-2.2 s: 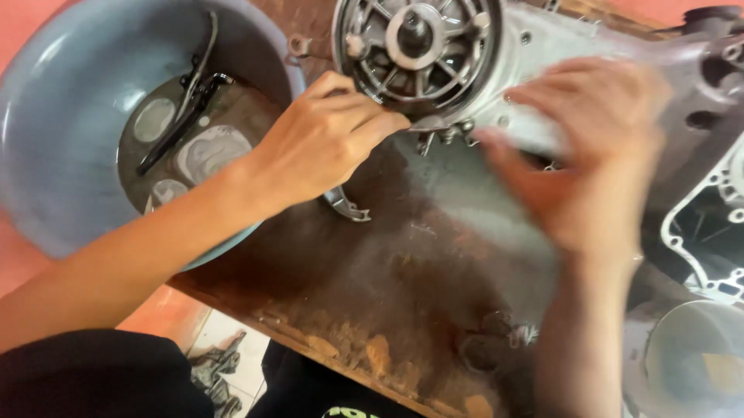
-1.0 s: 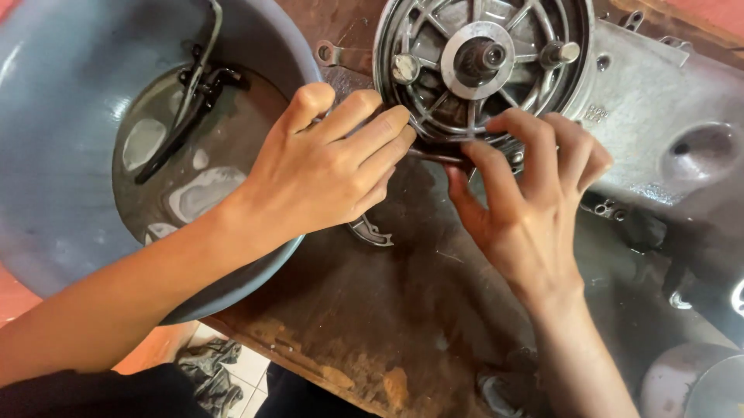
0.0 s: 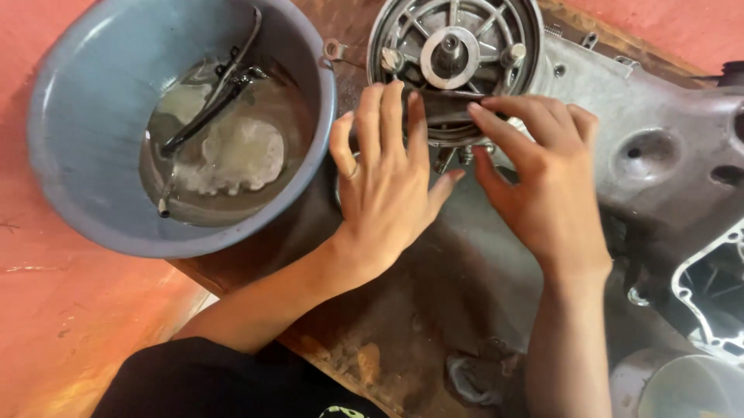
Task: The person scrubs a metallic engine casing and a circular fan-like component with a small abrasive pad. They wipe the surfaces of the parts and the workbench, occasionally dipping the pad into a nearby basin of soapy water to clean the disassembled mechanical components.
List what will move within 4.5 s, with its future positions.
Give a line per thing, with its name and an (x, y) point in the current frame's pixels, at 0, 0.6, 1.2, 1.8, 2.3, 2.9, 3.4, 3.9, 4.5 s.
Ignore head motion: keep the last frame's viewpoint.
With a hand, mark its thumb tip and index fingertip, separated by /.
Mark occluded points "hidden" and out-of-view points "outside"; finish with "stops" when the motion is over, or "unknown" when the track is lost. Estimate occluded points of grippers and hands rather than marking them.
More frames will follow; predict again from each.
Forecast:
dark folded abrasive pad: (439, 116) (430, 106) (446, 99) (440, 102) (433, 91) (510, 85) (488, 115) (489, 114) (515, 96)
left hand: (454, 176)/(411, 99) (433, 193)/(426, 112) (445, 182)/(441, 100) (443, 186)/(441, 107) (430, 177)/(426, 105) (492, 185)/(504, 102) (485, 199)/(474, 114) (508, 214)/(487, 126) (539, 179)/(503, 81)
right hand: (481, 151)/(481, 118) (464, 169)/(453, 121) outside outside outside outside outside outside (735, 163)/outside

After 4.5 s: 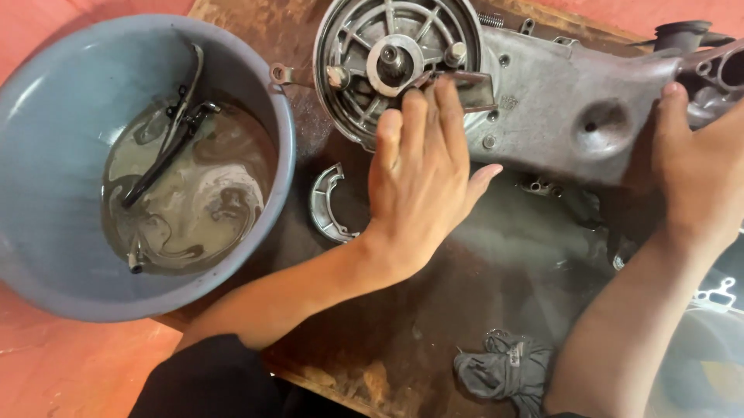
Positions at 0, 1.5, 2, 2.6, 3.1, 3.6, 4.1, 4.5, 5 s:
dark folded abrasive pad: (456, 93) (485, 77) (425, 156) (470, 113) (385, 151) (356, 147) (354, 84) (354, 58) (343, 108)
left hand: (497, 167)/(441, 80) (507, 185)/(489, 78) (463, 205)/(437, 151) (490, 180)/(468, 109) (404, 194)/(398, 155) (357, 171)/(360, 156) (349, 95)/(342, 73) (344, 74)/(340, 58) (345, 126)/(338, 107)
right hand: (674, 118)/(711, 101) (664, 118)/(738, 73) (659, 118)/(727, 78) (649, 119)/(718, 79) (651, 100)/(686, 89) (649, 105)/(664, 135) (651, 101)/(652, 132) (647, 90)/(683, 105) (643, 97)/(661, 136)

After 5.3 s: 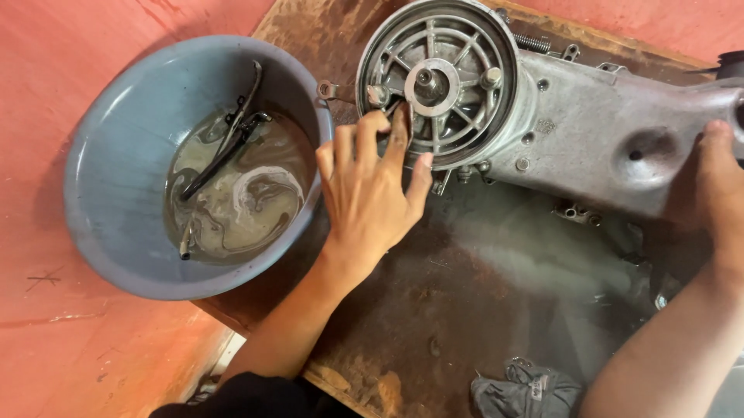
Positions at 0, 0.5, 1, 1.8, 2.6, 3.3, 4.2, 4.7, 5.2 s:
dark folded abrasive pad: (398, 118) (382, 122) (374, 120) (393, 124) (362, 129) (411, 141) (466, 145) (460, 150) (443, 148)
left hand: (423, 151)/(404, 123) (379, 145)/(388, 117) (391, 102)/(356, 115) (397, 99)/(367, 80) (370, 105)/(349, 102) (425, 173)/(412, 138) (483, 229)/(461, 150) (477, 226)/(454, 149) (425, 150)/(423, 119)
right hand: (710, 125)/(707, 163) (701, 128)/(734, 139) (704, 130)/(705, 175) (440, 151)/(504, 62) (432, 159)/(500, 63) (436, 162)/(511, 67) (548, 133)/(563, 66) (539, 126)/(555, 78) (476, 140)/(506, 120)

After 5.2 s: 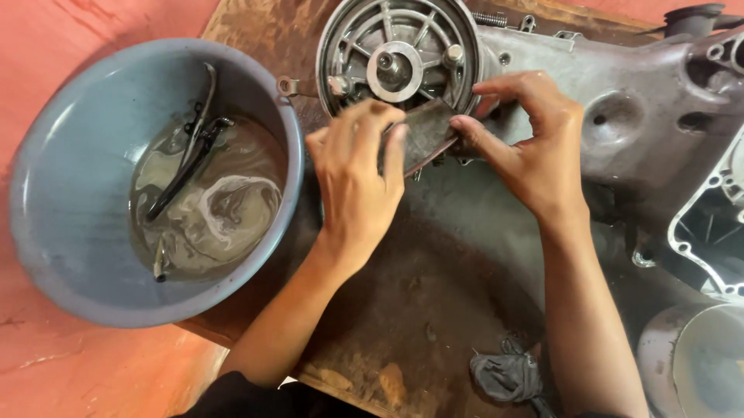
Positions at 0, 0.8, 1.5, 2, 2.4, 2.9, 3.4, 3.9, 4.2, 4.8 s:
dark folded abrasive pad: (423, 135) (420, 100) (403, 118) (408, 119) (408, 124) (411, 121) (414, 125) stops
left hand: (404, 139)/(399, 108) (413, 114)/(416, 99) (390, 186)/(378, 157) (392, 197)/(380, 162) (391, 201)/(381, 163) (393, 204)/(381, 163) (394, 206)/(382, 164) (389, 208)/(387, 178) (386, 207)/(386, 186) (389, 206)/(391, 196)
right hand: (455, 122)/(483, 97) (431, 143)/(433, 101) (418, 148)/(430, 100) (414, 146)/(433, 99) (423, 143)/(434, 103) (432, 142)/(447, 104) (429, 142)/(439, 108) (444, 151)/(434, 115) (430, 154)/(430, 114) (445, 148)/(446, 108)

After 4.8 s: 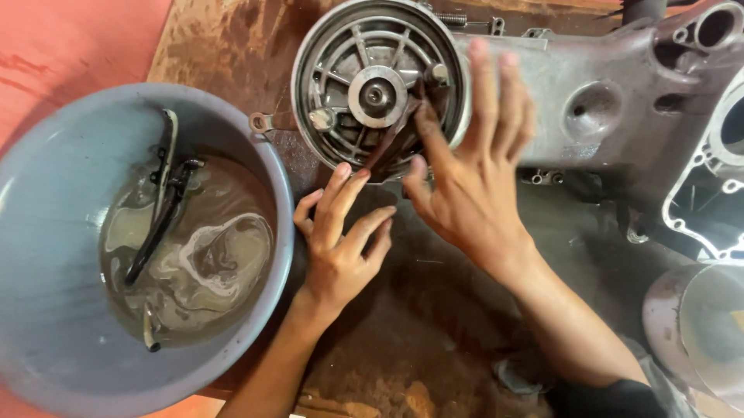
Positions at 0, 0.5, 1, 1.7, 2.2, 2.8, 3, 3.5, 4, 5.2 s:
dark folded abrasive pad: (398, 139) (397, 140) (398, 129) (398, 137) (403, 149) (400, 133) (400, 138) (401, 127) (404, 133) (437, 108)
left hand: (383, 220)/(385, 209) (383, 221)/(384, 212) (386, 224)/(388, 211) (387, 232)/(383, 213) (387, 233)/(383, 216) (387, 234)/(383, 216) (388, 234)/(384, 215) (404, 245)/(389, 217) stops
right hand: (434, 154)/(430, 113) (401, 162)/(421, 122) (379, 166)/(421, 88) (394, 164)/(420, 112) (422, 181)/(444, 128) (389, 162)/(421, 94) (406, 161)/(429, 117) (389, 158)/(420, 86) (405, 167)/(430, 117) (407, 141)/(460, 75)

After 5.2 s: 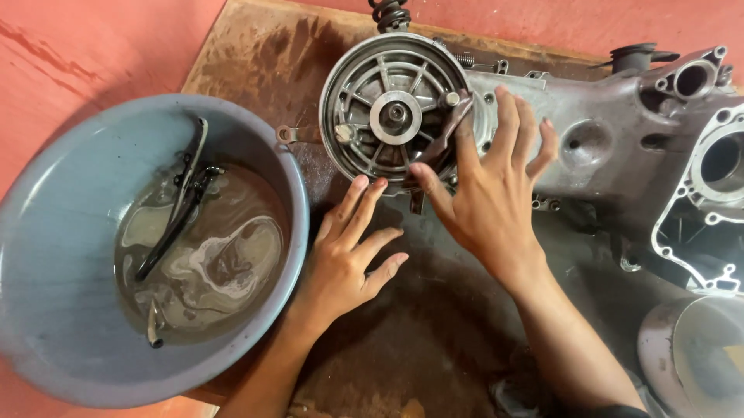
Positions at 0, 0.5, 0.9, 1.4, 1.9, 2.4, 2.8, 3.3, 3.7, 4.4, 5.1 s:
dark folded abrasive pad: (444, 137) (441, 157) (453, 114) (436, 164) (470, 172) (442, 171) (475, 131) (455, 160) (441, 166) (402, 176) (423, 154)
left hand: (405, 259)/(397, 233) (454, 224)/(459, 178) (514, 177)/(489, 99) (533, 204)/(513, 130) (463, 167)/(459, 138) (448, 188)/(448, 164) (511, 186)/(487, 130) (471, 222)/(459, 199) (478, 205)/(456, 193) (416, 213)/(400, 216) (446, 207)/(424, 155)
right hand: (416, 163)/(465, 111) (499, 164)/(478, 130) (566, 102)/(574, 91) (550, 109)/(550, 101) (492, 145)/(509, 122) (452, 170)/(461, 153) (566, 92)/(557, 99) (603, 94)/(565, 99) (599, 99)/(556, 106) (576, 97)/(549, 108) (498, 129)/(527, 116)

